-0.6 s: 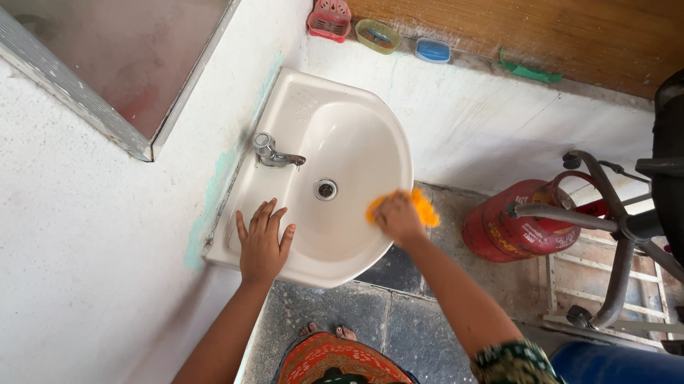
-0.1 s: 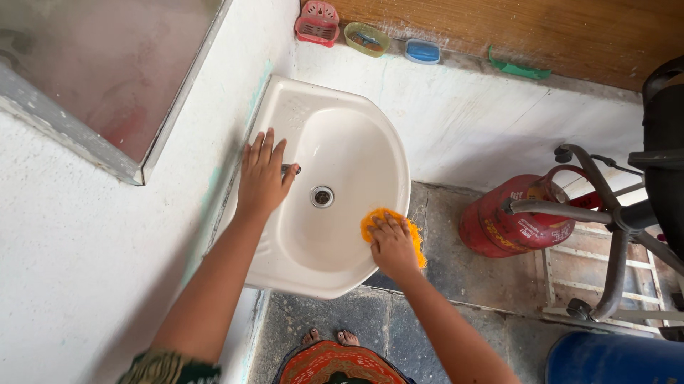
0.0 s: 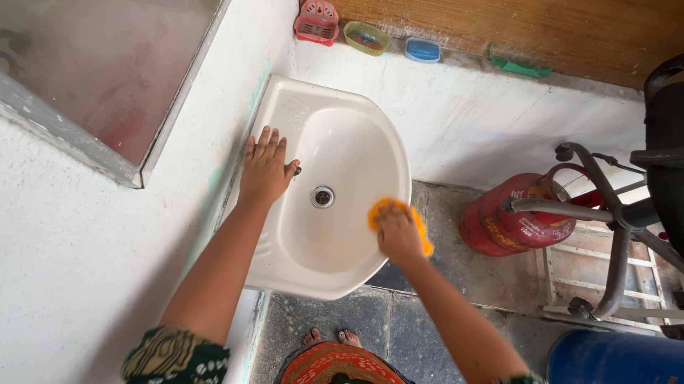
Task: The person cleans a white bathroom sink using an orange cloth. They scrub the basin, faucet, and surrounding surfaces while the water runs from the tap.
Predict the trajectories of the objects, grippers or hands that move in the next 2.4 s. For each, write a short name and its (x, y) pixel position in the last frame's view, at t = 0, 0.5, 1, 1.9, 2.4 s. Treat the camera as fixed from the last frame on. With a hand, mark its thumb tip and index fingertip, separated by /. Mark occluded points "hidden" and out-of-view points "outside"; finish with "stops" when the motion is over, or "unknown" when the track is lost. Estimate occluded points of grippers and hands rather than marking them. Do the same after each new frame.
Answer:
orange cloth: (399, 223) (400, 209) (385, 173) (340, 164) (334, 176)
left hand: (297, 161)/(282, 139) (295, 141)/(287, 126) (286, 139)/(284, 132) (283, 136)/(284, 131) (282, 135)/(282, 131)
right hand: (381, 227)/(379, 216) (381, 226)/(377, 219) (367, 188)/(348, 181) (333, 167)/(324, 167) (323, 164)/(317, 157)

